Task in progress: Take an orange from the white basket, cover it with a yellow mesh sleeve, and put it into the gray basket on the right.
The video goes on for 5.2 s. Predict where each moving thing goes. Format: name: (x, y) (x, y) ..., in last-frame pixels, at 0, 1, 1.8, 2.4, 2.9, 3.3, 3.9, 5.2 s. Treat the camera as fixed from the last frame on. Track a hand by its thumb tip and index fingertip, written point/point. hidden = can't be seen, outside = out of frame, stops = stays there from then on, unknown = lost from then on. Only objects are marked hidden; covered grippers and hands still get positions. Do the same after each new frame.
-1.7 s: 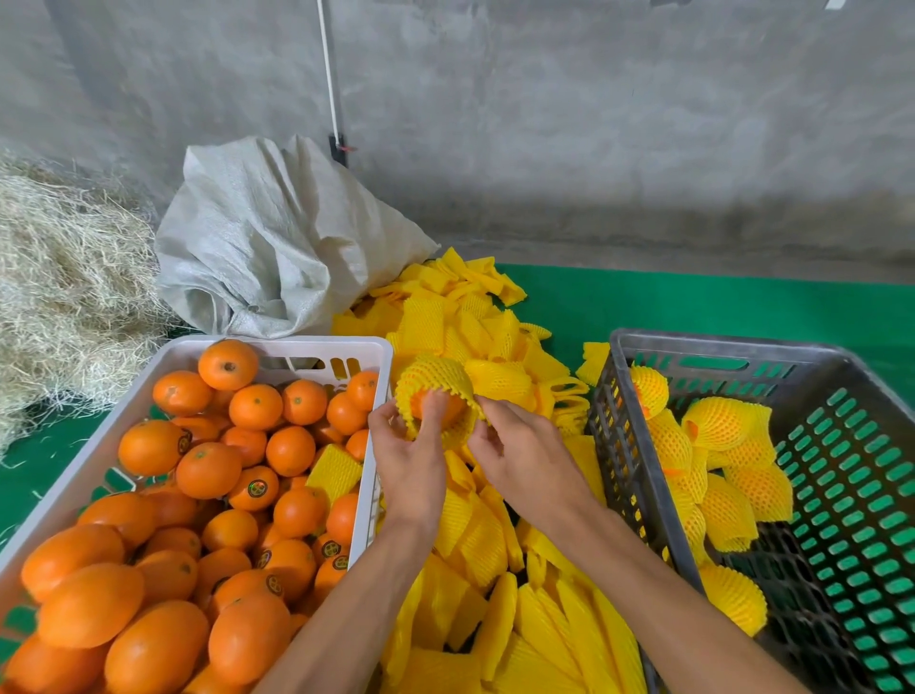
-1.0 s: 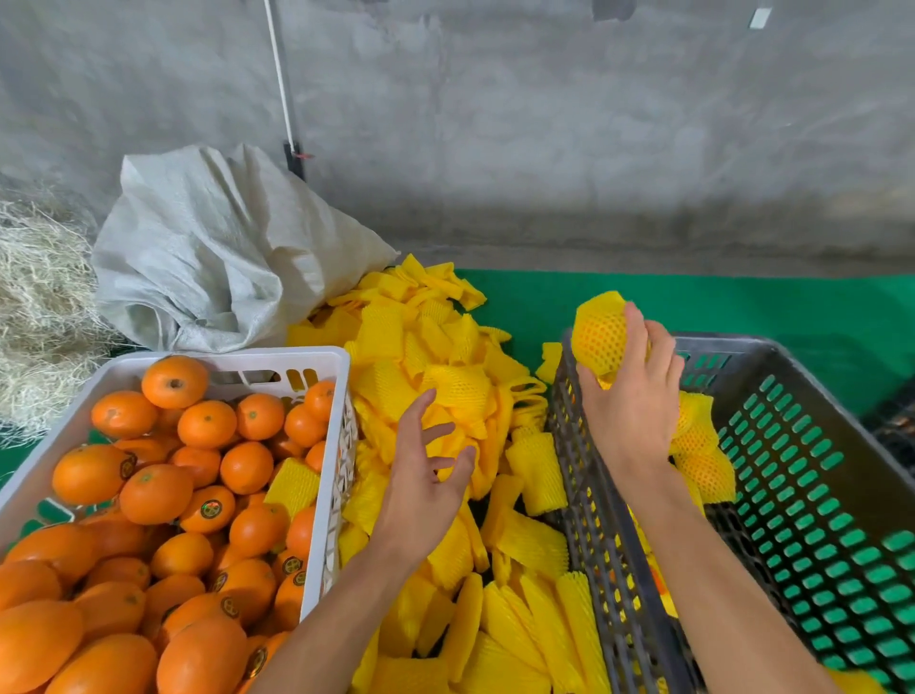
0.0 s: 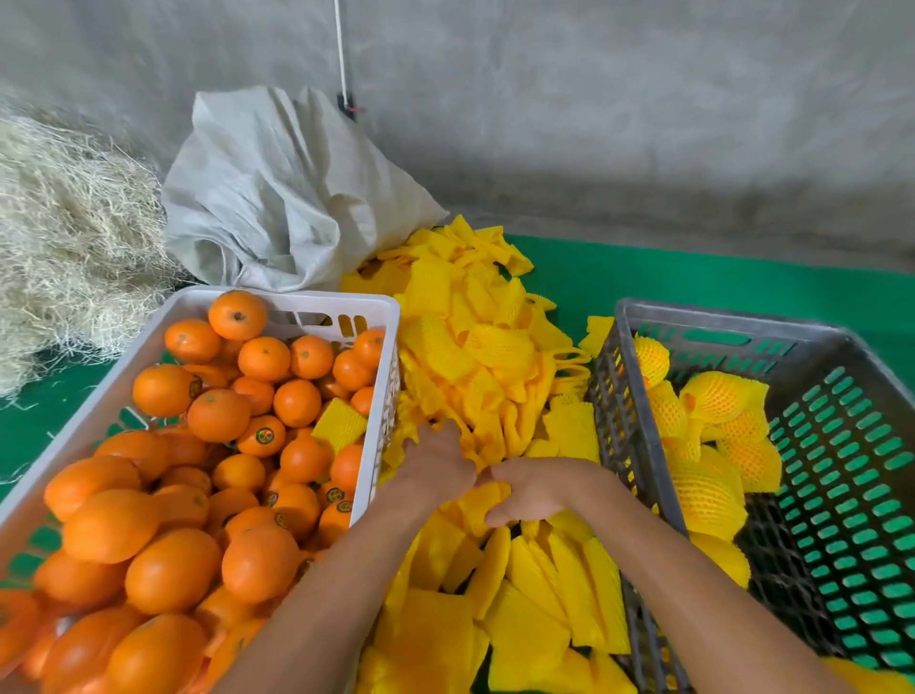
orange: (260, 564) (260, 564) (260, 564) (260, 564) (260, 564) (260, 564) (253, 573) (487, 395)
yellow mesh sleeve: (482, 494) (490, 363) (491, 360) (510, 390) (482, 403) (483, 377) (474, 402) (507, 412)
left hand: (468, 463)/(456, 430) (482, 368)/(467, 350) (471, 368)/(468, 347) (488, 378)/(504, 379) (447, 358)/(473, 366) (410, 374)/(410, 380) (280, 579)/(283, 548) (508, 388)/(490, 384)
right hand: (488, 514)/(477, 470) (499, 358)/(488, 361) (509, 362)/(499, 371) (528, 358)/(513, 358) (488, 362)/(470, 363) (493, 363)/(481, 352) (485, 379)/(467, 373) (516, 358)/(511, 377)

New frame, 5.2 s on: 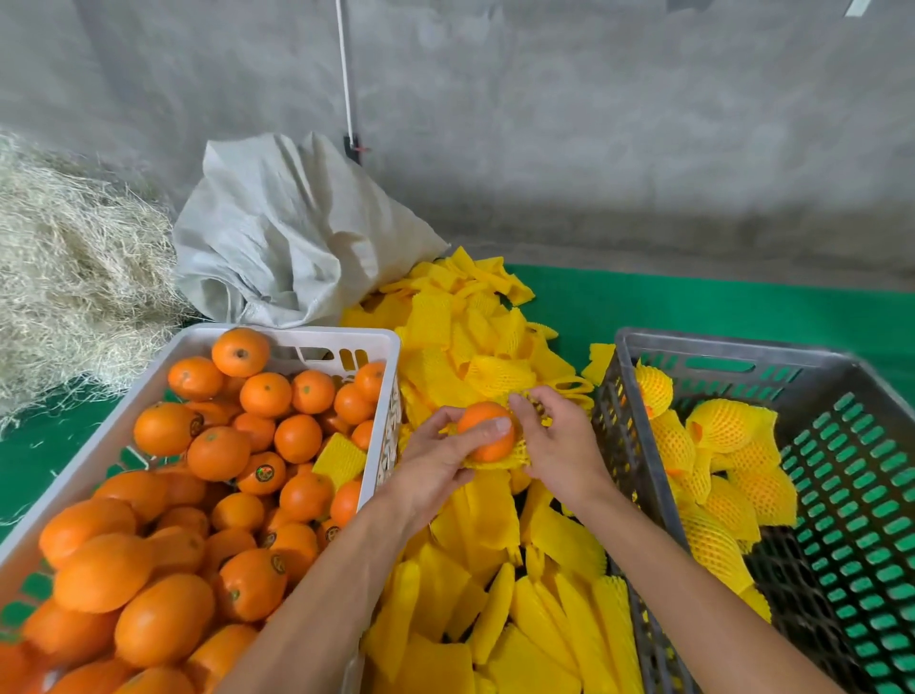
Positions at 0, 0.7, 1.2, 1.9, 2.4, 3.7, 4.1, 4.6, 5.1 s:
orange: (486, 431) (476, 447) (484, 412) (453, 396) (535, 381) (783, 587) stops
yellow mesh sleeve: (508, 446) (482, 462) (484, 403) (459, 383) (535, 376) (789, 588) stops
orange: (372, 381) (372, 381) (372, 381) (372, 381) (372, 381) (371, 374) (366, 372) (473, 407) (456, 399)
yellow mesh sleeve: hidden hidden hidden hidden hidden (490, 503) (485, 479) (516, 411) (496, 438)
left hand: (506, 424)/(489, 419) (489, 421)/(462, 427) (493, 450)/(472, 379) (465, 393)/(452, 423) (527, 446)/(490, 374) (373, 378)/(375, 354) (379, 378)/(361, 351) (497, 399)/(473, 396) (472, 391)/(449, 386)
right hand: (515, 392)/(511, 411) (480, 418)/(485, 415) (507, 389)/(492, 399) (488, 427)/(492, 421) (504, 392)/(556, 335) (492, 514)/(491, 466) (501, 465)/(497, 450) (527, 391)/(529, 384) (523, 387)/(502, 382)

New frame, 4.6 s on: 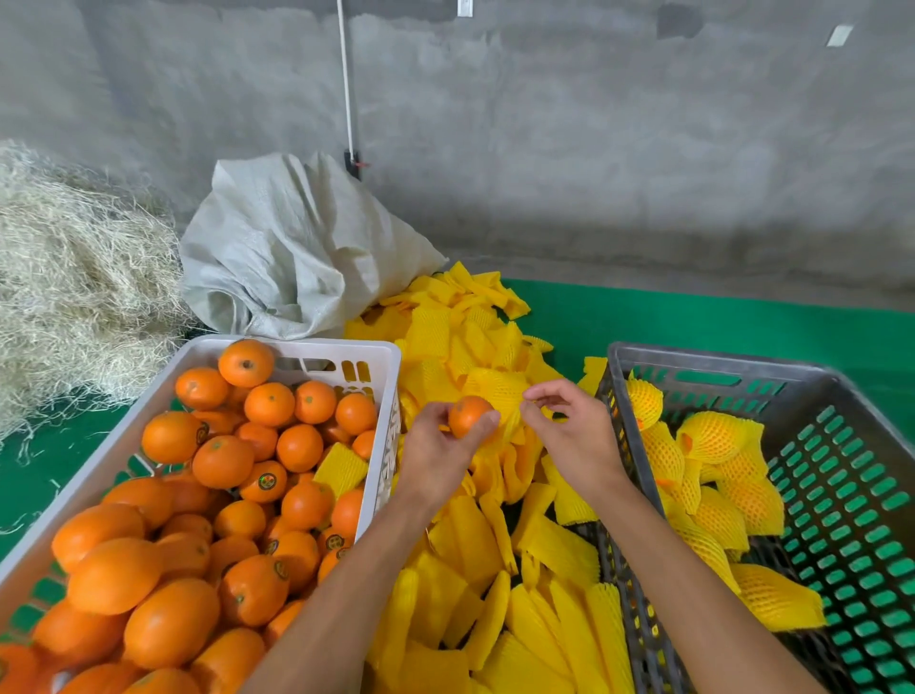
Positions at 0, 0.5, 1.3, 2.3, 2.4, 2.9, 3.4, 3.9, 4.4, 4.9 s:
orange: (470, 418) (454, 410) (480, 407) (521, 463) (511, 455) (464, 415) (475, 424) (473, 426) (480, 413) (464, 411)
yellow mesh sleeve: (512, 422) (493, 448) (514, 420) (529, 434) (526, 432) (488, 444) (504, 433) (492, 414) (483, 393) (471, 398)
left hand: (493, 410)/(471, 407) (470, 402)/(447, 398) (494, 403)/(482, 386) (543, 465)/(539, 431) (537, 447)/(529, 426) (483, 393)/(471, 405) (514, 438)/(478, 407) (516, 432)/(484, 401) (509, 423)/(478, 371) (479, 406)/(449, 382)
right hand: (522, 402)/(524, 396) (519, 399)/(498, 394) (527, 406)/(527, 403) (511, 421)/(511, 416) (511, 422)/(510, 414) (491, 431)/(490, 434) (509, 407)/(510, 409) (496, 414)/(501, 384) (505, 425)/(511, 438) (499, 420)/(503, 404)

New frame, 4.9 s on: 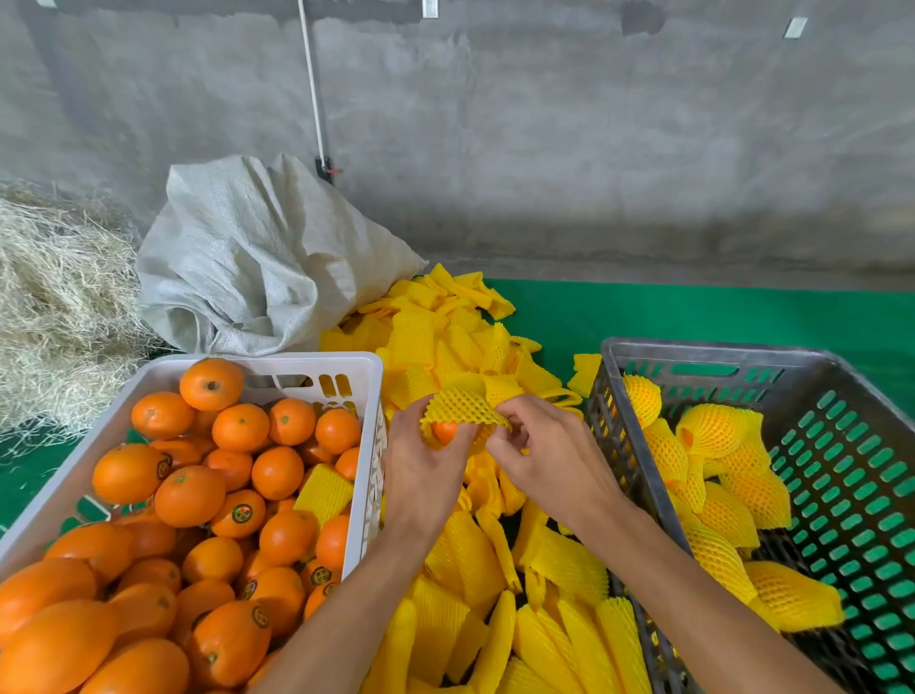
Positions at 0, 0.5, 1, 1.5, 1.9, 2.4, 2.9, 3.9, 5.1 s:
orange: (455, 422) (456, 421) (495, 411) (659, 366) (660, 403) (660, 450) stops
yellow mesh sleeve: (462, 406) (457, 405) (493, 403) (657, 358) (658, 399) (660, 450) stops
yellow mesh sleeve: hidden hidden hidden hidden hidden (495, 550) (494, 571) (491, 441) (518, 427)
left hand: (471, 415)/(436, 391) (479, 420)/(424, 400) (497, 451)/(460, 379) (472, 442)/(453, 387) (477, 457)/(474, 427) (475, 588)/(478, 530) (474, 597)/(494, 545) (485, 432)/(493, 408) (425, 393)/(427, 385)
right hand: (493, 430)/(497, 412) (494, 425)/(488, 405) (475, 426)/(515, 371) (649, 391)/(688, 333) (607, 393)/(613, 376) (544, 566)/(519, 528) (520, 607)/(502, 557) (493, 421)/(502, 398) (536, 385)/(524, 392)

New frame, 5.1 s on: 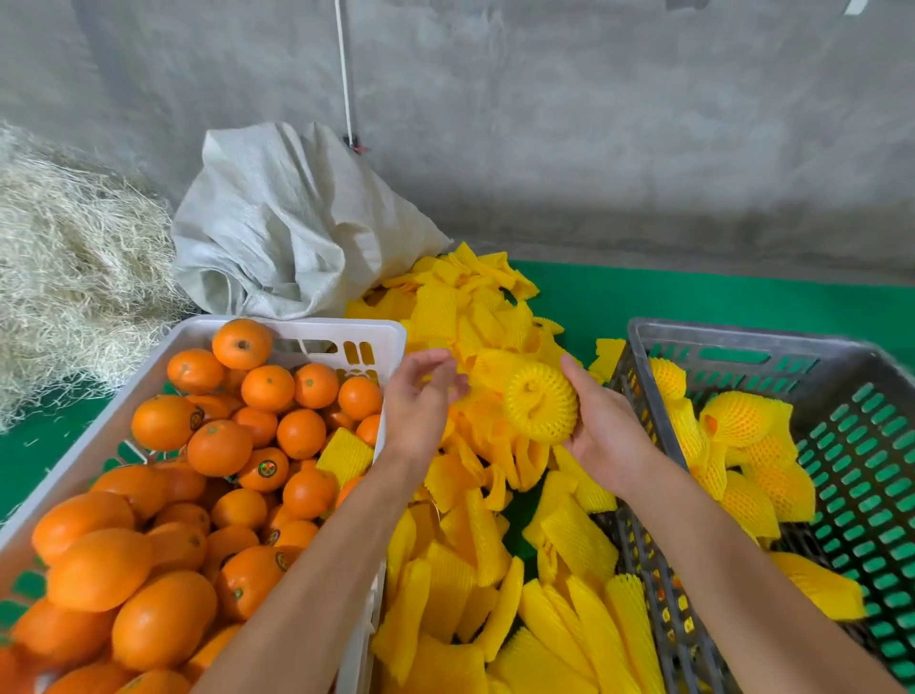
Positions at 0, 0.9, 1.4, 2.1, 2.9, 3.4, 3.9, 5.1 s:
orange: (360, 396) (364, 385) (499, 372) (527, 402) (509, 418) (487, 397) (527, 381) (660, 311)
yellow mesh sleeve: (540, 402) (533, 404) (548, 399) (539, 428) (527, 441) (503, 394) (531, 378) (656, 308)
left hand: (449, 362)/(451, 355) (383, 393)/(362, 368) (523, 376)/(505, 356) (526, 388)/(524, 386) (533, 405)/(513, 394) (498, 389)/(478, 380) (513, 396)/(511, 369) (467, 362)/(475, 345)
right hand: (561, 360)/(547, 368) (550, 358)/(537, 367) (565, 355)/(547, 363) (557, 360)/(532, 385) (529, 374)/(543, 395) (527, 370)/(504, 366) (529, 361)/(542, 348) (640, 338)/(698, 283)

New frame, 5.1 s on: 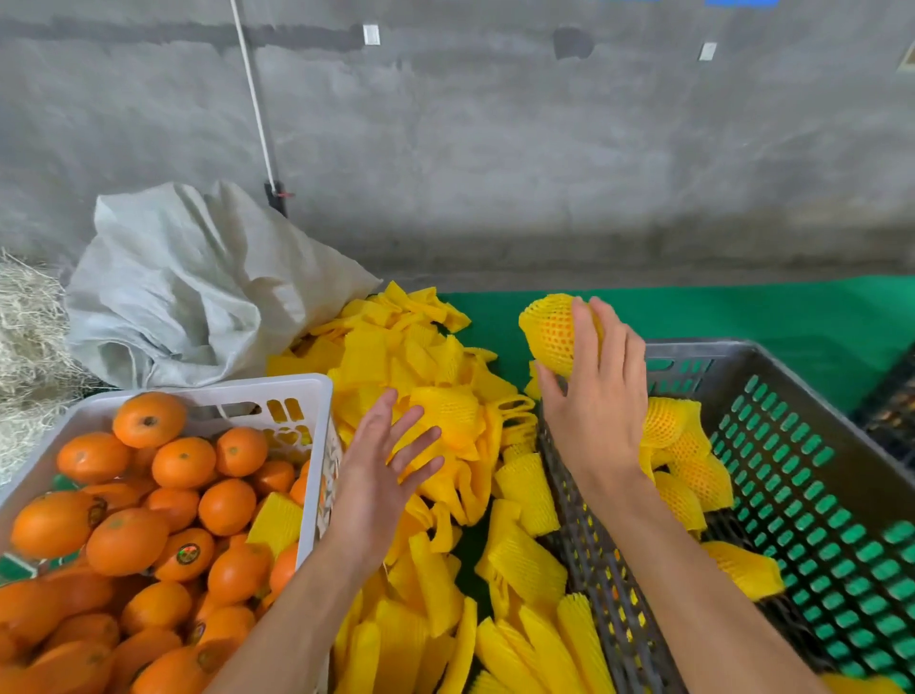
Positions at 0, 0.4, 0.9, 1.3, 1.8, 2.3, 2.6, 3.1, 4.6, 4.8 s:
orange: (560, 335) (616, 419) (692, 533) stops
yellow mesh sleeve: (558, 332) (573, 381) (690, 530) stops
yellow mesh sleeve: hidden hidden (494, 557) (492, 550) (437, 454) (458, 445) (467, 460) (472, 450) (480, 452) (478, 470)
left hand: (385, 409)/(395, 388) (383, 411)/(400, 395) (434, 456)/(422, 464) (443, 477)/(427, 481) (422, 449)/(423, 440) (427, 457)/(438, 444) (442, 438)/(466, 446) (359, 415)/(357, 411) (434, 440)/(442, 428) (443, 448)/(451, 431)
right hand: (547, 362)/(586, 307) (550, 374)/(587, 345) (495, 561)/(481, 534) (496, 560)/(516, 545) (442, 441)/(437, 435) (472, 431)/(464, 425) (464, 417)/(456, 431) (480, 399)/(477, 418) (483, 399)/(469, 412) (476, 401)/(463, 415)

